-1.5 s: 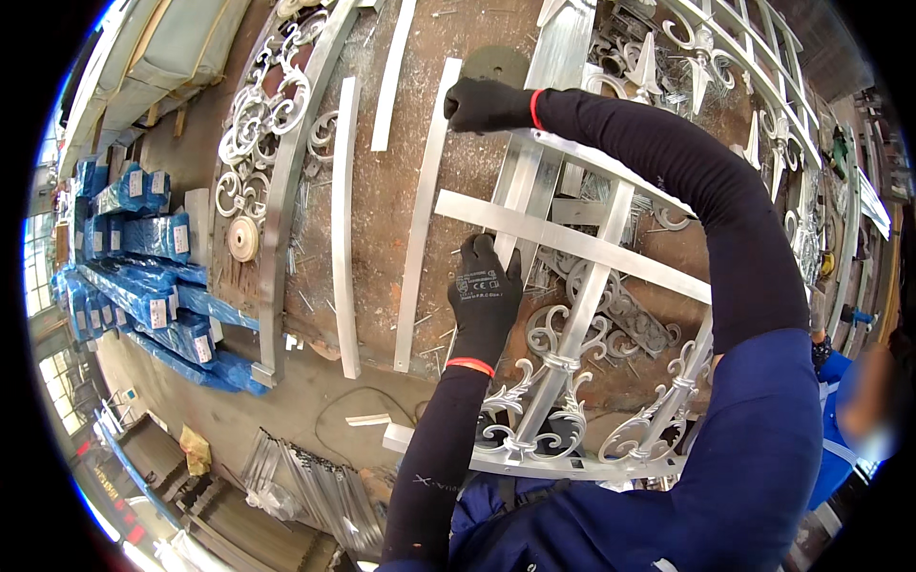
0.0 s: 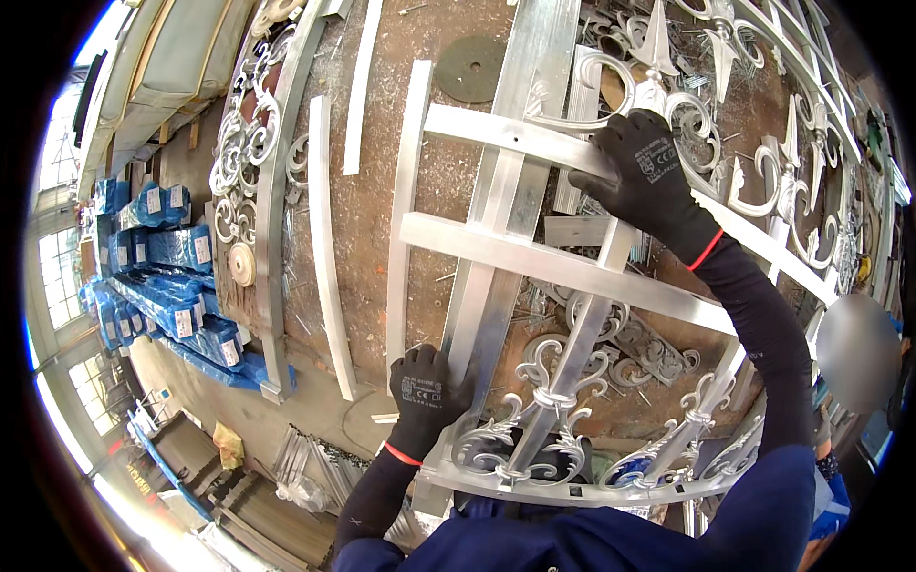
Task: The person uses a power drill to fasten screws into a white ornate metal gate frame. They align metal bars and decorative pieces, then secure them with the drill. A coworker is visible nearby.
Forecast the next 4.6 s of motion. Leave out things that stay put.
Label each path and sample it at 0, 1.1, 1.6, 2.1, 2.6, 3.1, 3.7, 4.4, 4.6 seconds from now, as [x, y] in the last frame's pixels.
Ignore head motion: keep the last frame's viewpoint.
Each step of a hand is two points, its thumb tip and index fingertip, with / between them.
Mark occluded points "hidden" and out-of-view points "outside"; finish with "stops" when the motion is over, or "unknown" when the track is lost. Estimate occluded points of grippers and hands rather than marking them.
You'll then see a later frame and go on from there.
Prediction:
white ornate metal gate frame: [687, 336] [687, 329] [689, 330] [664, 327] [607, 475] [628, 462] [625, 432] [640, 402] [641, 401]
left hand: [471, 367]/[444, 371] [470, 374]/[445, 378] [475, 352]/[449, 367] [444, 365]/[443, 350] [420, 429]/[423, 417] [412, 419]/[414, 403] [420, 439]/[414, 427] [483, 143]/[499, 105] [481, 146]/[496, 107]
right hand: [576, 181]/[604, 148] [578, 180]/[605, 146] [576, 173]/[602, 137] [586, 150]/[604, 125] [431, 495]/[455, 484] [426, 460]/[450, 455] [441, 458]/[461, 456] [421, 480]/[449, 480] [420, 485]/[446, 480]

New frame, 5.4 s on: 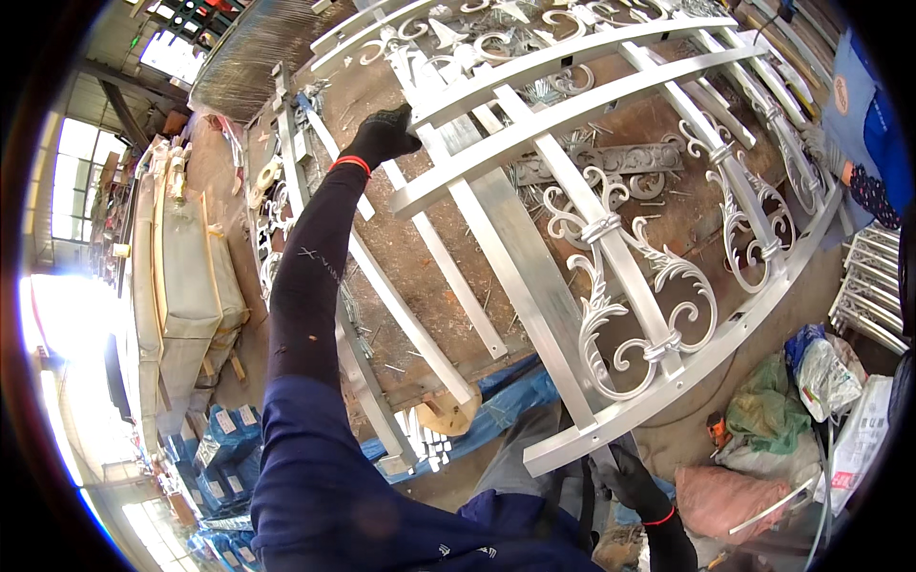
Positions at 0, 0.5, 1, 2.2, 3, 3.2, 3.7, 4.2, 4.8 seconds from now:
white ornate metal gate frame: [651, 164] [646, 143] [643, 146] [640, 155] [637, 162] [633, 161] [630, 160] [635, 160] [639, 161]
left hand: [416, 143]/[408, 113] [392, 106]/[384, 92] [410, 126]/[396, 104] [409, 141]/[406, 120] [400, 136]/[400, 124] [406, 137]/[403, 123] [406, 136]/[399, 118] [409, 134]/[402, 120] [407, 135]/[406, 117]
right hand: [597, 469]/[589, 464] [570, 498]/[567, 471] [566, 487]/[567, 467] [547, 465]/[553, 451] [536, 479]/[542, 460] [540, 471]/[548, 449] [532, 482]/[537, 465] [539, 482]/[544, 468] [541, 467]/[546, 450]

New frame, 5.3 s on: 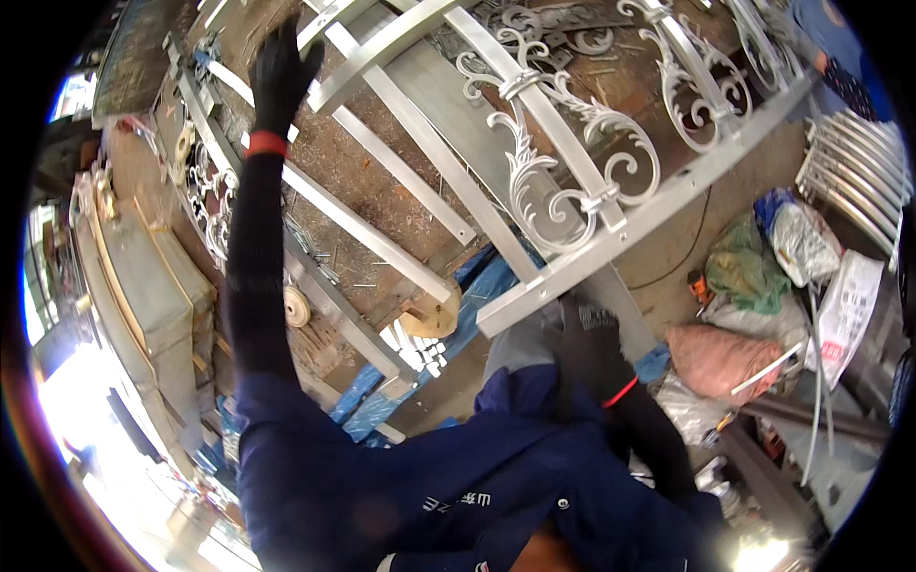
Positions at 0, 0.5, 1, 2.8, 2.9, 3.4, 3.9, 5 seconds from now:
white ornate metal gate frame: [608, 57] [615, 106] [619, 76] [579, 2] [584, 0] [578, 14] [572, 15] [581, 20]
left hand: [321, 42]/[300, 15] [516, 302]/[512, 266] [520, 298]/[513, 265] [334, 44]/[317, 5] [344, 40]/outside [338, 36]/outside [340, 38]/outside [333, 37]/outside
right hand: [549, 331]/[563, 303] [552, 321]/[575, 308] [544, 304]/[566, 296] [533, 319]/[554, 294] [534, 317]/[557, 290] [535, 322]/[544, 294] [536, 322]/[546, 299] [528, 322]/[543, 298]

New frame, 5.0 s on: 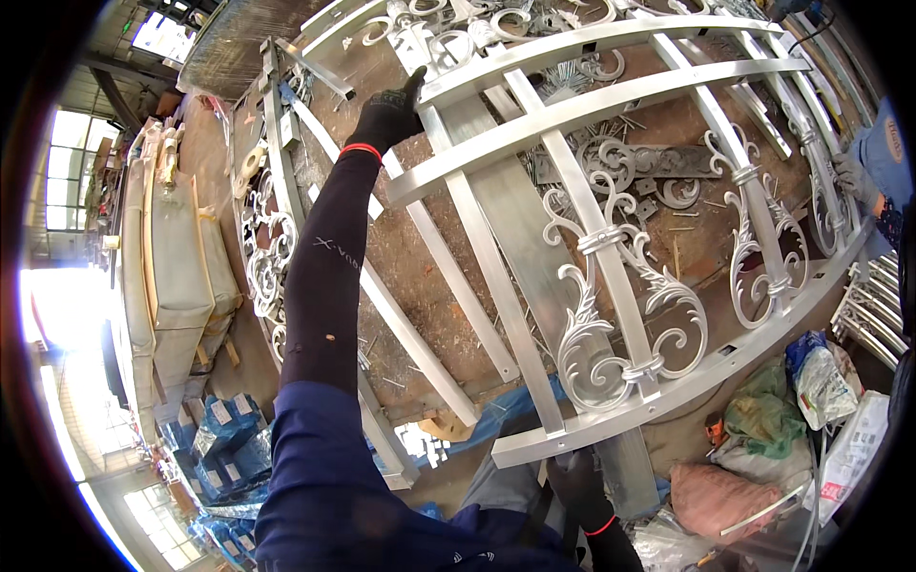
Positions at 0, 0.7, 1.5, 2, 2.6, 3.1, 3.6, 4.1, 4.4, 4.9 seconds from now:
white ornate metal gate frame: [673, 172] [675, 176] [664, 178] [671, 170] [666, 167] [651, 156] [654, 152] [659, 164] [667, 156] [660, 143]
left hand: [422, 120]/[422, 69] [403, 107]/[420, 67] [420, 130]/[418, 76] [432, 132]/[427, 73] [434, 129]/[422, 68] [431, 140]/[419, 75] [432, 146]/[421, 78] [432, 140]/[423, 76] [432, 136]/[428, 76] [425, 173]/[398, 132]
right hand: [543, 462]/[564, 441] [542, 473]/[556, 454] [551, 478]/[561, 459] [565, 477]/[578, 465] [566, 473]/[581, 461] [572, 440]/[588, 429] [574, 429]/[591, 419] [570, 437]/[588, 425] [569, 448]/[588, 434] [577, 447]/[588, 435]

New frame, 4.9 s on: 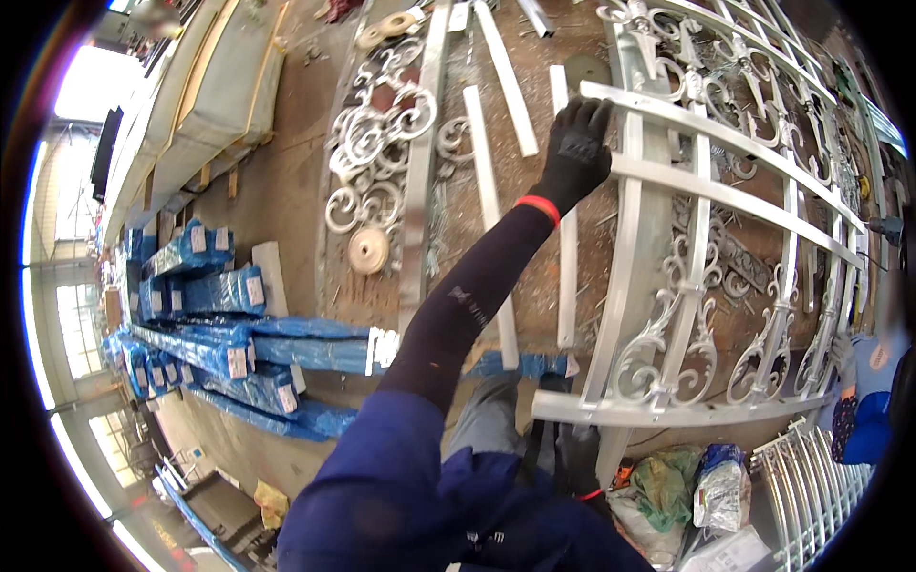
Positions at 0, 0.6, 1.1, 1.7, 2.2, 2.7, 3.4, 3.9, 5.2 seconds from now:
left hand: [603, 153]/[609, 111] [470, 335]/[469, 310] [505, 307]/[507, 291] [625, 88]/[604, 96] [617, 92]/[598, 106] [617, 92]/[599, 106] [616, 91]/[595, 107] [616, 91]/[597, 104] [617, 88]/[603, 97]
right hand: [563, 424]/[572, 418] [533, 367]/[527, 358] [468, 173]/[454, 166] [647, 103]/[650, 101] [647, 107]/[652, 105] [643, 114]/[643, 107] [648, 114]/[652, 108] [638, 125]/[643, 121] [636, 105]/[637, 97]

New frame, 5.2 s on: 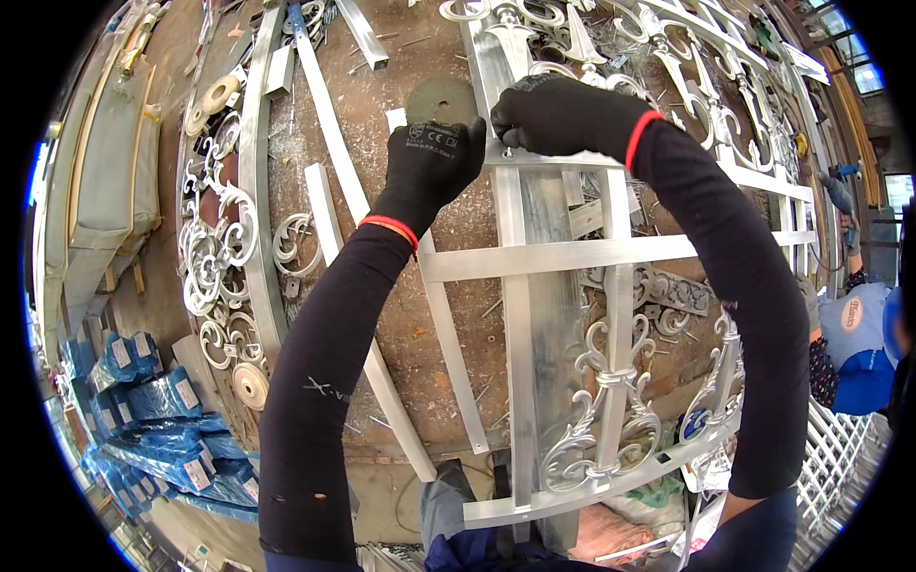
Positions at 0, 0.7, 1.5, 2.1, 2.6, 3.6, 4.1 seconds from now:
white ornate metal gate frame: [687, 286] [684, 287] [692, 290] [700, 322] [697, 314] [692, 312] [690, 306]
left hand: [476, 127]/[461, 143] [481, 128]/[458, 151] [473, 127]/[457, 143] [502, 117]/[472, 130] [497, 108]/[467, 120] [485, 115]/[462, 135] [490, 100]/[464, 118]
right hand: [509, 147]/[510, 131] [520, 139]/[526, 125] [510, 178]/[520, 171] [506, 329]/[537, 333] [505, 349]/[536, 344] [496, 350]/[525, 339] [486, 364]/[496, 346]

